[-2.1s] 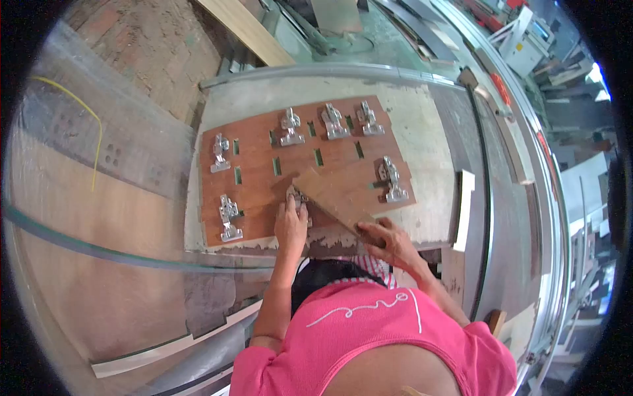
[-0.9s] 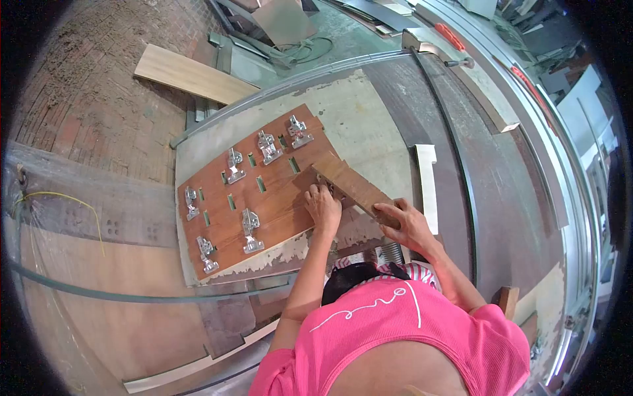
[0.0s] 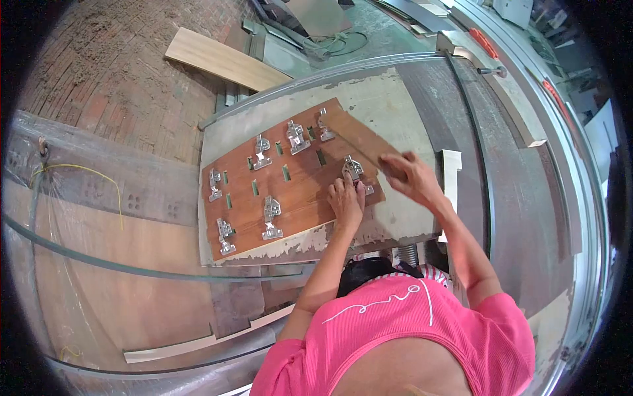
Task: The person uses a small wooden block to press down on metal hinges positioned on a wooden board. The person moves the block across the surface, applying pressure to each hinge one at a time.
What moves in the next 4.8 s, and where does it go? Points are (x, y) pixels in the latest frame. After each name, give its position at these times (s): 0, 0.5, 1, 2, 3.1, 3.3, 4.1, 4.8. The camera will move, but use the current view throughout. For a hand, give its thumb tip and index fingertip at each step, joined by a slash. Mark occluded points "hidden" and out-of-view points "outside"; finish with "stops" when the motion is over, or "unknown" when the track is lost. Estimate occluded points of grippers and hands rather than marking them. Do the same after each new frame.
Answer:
small flat wooden block: (364, 142) (343, 119) (335, 117) (286, 136) (250, 154) (220, 163) (209, 183) (223, 231)
left hand: (361, 184)/(347, 172) (341, 139)/(325, 126) (315, 135)/(306, 128) (262, 147)/(250, 143) (244, 161)/(235, 157) (213, 181)/(203, 182) (212, 187)/(211, 183) (223, 235)/(214, 232)
right hand: (392, 181)/(386, 158) (365, 144)/(358, 127) (357, 145)/(354, 126) (313, 160)/(307, 141) (271, 173)/(267, 156) (243, 181)/(238, 164) (226, 196)/(223, 181) (249, 243)/(238, 228)

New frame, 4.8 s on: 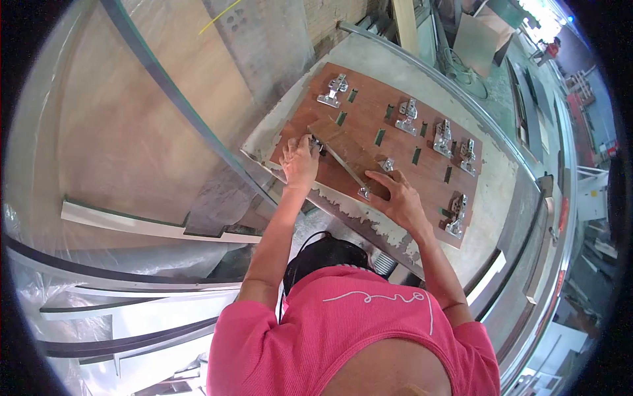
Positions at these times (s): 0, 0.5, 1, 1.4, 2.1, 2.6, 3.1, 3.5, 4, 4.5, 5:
small flat wooden block: (348, 158) (346, 159) (344, 154) (399, 152) (411, 199) (414, 201) (444, 213) (484, 247) (484, 253) (483, 250) (499, 212)
left hand: (316, 149)/(306, 136) (314, 147)/(307, 140) (312, 140)/(306, 134) (328, 138)/(317, 122) (387, 184)/(382, 165) (384, 186)/(378, 168) (408, 184)/(403, 160) (459, 226)/(464, 202) (459, 221)/(461, 208) (457, 222)/(457, 209) (472, 180)/(472, 163)
right hand: (370, 199)/(371, 173) (367, 202)/(366, 176) (364, 196)/(365, 170) (415, 210)/(420, 182) (415, 249)/(423, 228) (413, 253)/(422, 231) (435, 265)/(446, 245) (467, 287)/(479, 272) (467, 289)/(479, 274) (467, 288)/(478, 273) (485, 252)/(495, 237)

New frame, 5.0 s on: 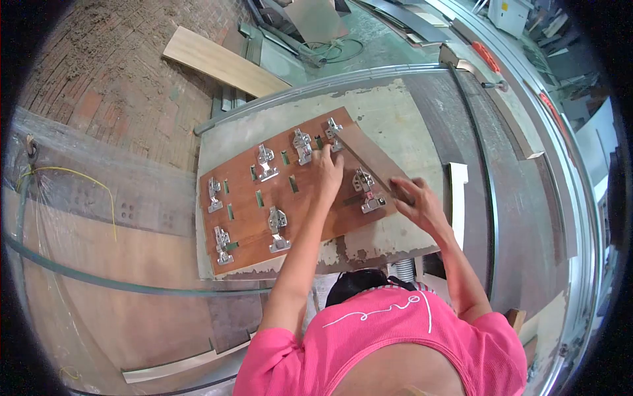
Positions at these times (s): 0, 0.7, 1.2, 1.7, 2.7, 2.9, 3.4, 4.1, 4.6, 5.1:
small flat wooden block: (374, 159) (355, 135) (351, 134) (313, 140) (316, 146) (304, 146) (262, 163) (235, 167) (212, 192) (212, 196)
left hand: (341, 156)/(329, 144) (336, 144)/(331, 138) (330, 137)/(322, 132) (306, 150)/(294, 141) (299, 146)/(291, 144) (296, 145)/(289, 139) (265, 166)/(261, 162) (229, 174)/(216, 174) (212, 195)/(211, 192) (214, 194)/(214, 193)
right hand: (397, 204)/(396, 180) (367, 166)/(371, 149) (367, 167)/(369, 149) (336, 165)/(331, 146) (340, 174)/(333, 154) (331, 173)/(327, 153) (284, 186)/(281, 166) (261, 188)/(257, 170) (234, 206)/(230, 188) (234, 214)/(230, 195)

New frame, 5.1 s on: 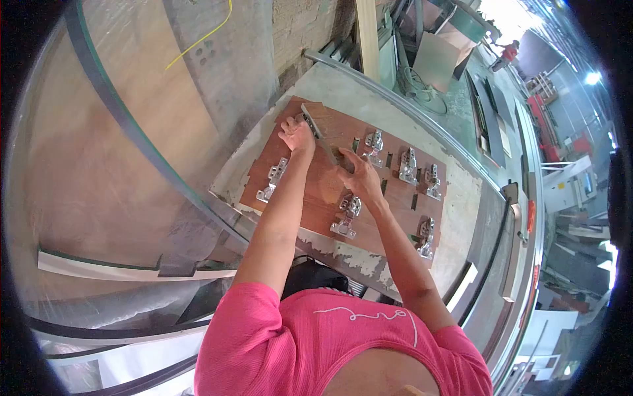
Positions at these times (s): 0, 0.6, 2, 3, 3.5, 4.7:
small flat wooden block: (326, 134) (310, 189) (339, 198) (401, 243) (405, 249) (457, 267)
left hand: (301, 125)/(298, 123) (285, 186)/(275, 170) (281, 182)/(272, 165) (350, 220)/(344, 212) (349, 217)/(342, 208) (426, 245)/(427, 228)
right hand: (336, 171)/(344, 151) (335, 229)/(336, 204) (356, 252)/(359, 225) (401, 284)/(406, 259) (402, 286)/(407, 262) (444, 301)/(455, 285)

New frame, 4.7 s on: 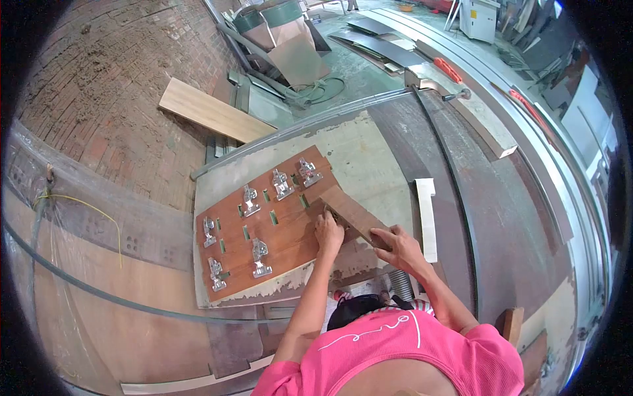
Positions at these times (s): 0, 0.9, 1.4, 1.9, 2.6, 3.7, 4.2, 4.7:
small flat wooden block: (356, 216) (355, 217) (329, 185) (315, 170) (285, 177) (251, 197) (249, 198) (208, 223)
left hand: (337, 220)/(326, 209) (337, 221)/(327, 209) (330, 210)/(322, 201) (313, 182)/(307, 178) (280, 186)/(270, 181) (254, 202)/(245, 197) (254, 204)/(246, 201) (214, 229)/(203, 228)
right hand: (378, 252)/(375, 229) (378, 254)/(373, 231) (353, 219)/(350, 196) (332, 194)/(331, 176) (306, 199)/(303, 182) (274, 211)/(268, 195) (272, 214)/(267, 197) (230, 234)/(224, 219)

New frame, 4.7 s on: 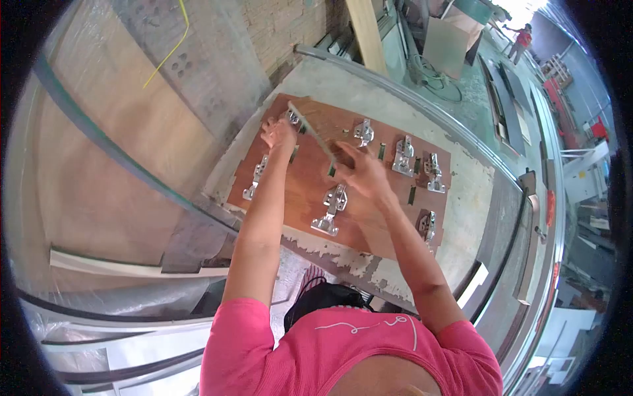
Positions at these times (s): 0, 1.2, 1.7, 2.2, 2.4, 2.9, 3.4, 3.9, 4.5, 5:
small flat wooden block: (319, 130) (291, 182) (301, 196) (372, 206) (377, 220) (382, 234) (398, 247) (454, 266) (455, 262) (458, 235)
left hand: (294, 126)/(282, 114) (266, 179)/(256, 168) (262, 179)/(255, 167) (317, 197)/(296, 176) (342, 215)/(328, 193) (336, 214)/(331, 194) (346, 215)/(336, 196) (423, 256)/(430, 235) (424, 258)/(426, 233) (421, 214)/(417, 190)
right hand: (336, 168)/(341, 143) (319, 221)/(316, 193) (322, 237)/(320, 207) (388, 258)/(390, 230) (392, 266)/(397, 240) (388, 278)/(396, 253) (401, 288)/(407, 265) (443, 305)/(455, 287) (442, 304)/(454, 286) (444, 279)/(459, 262)

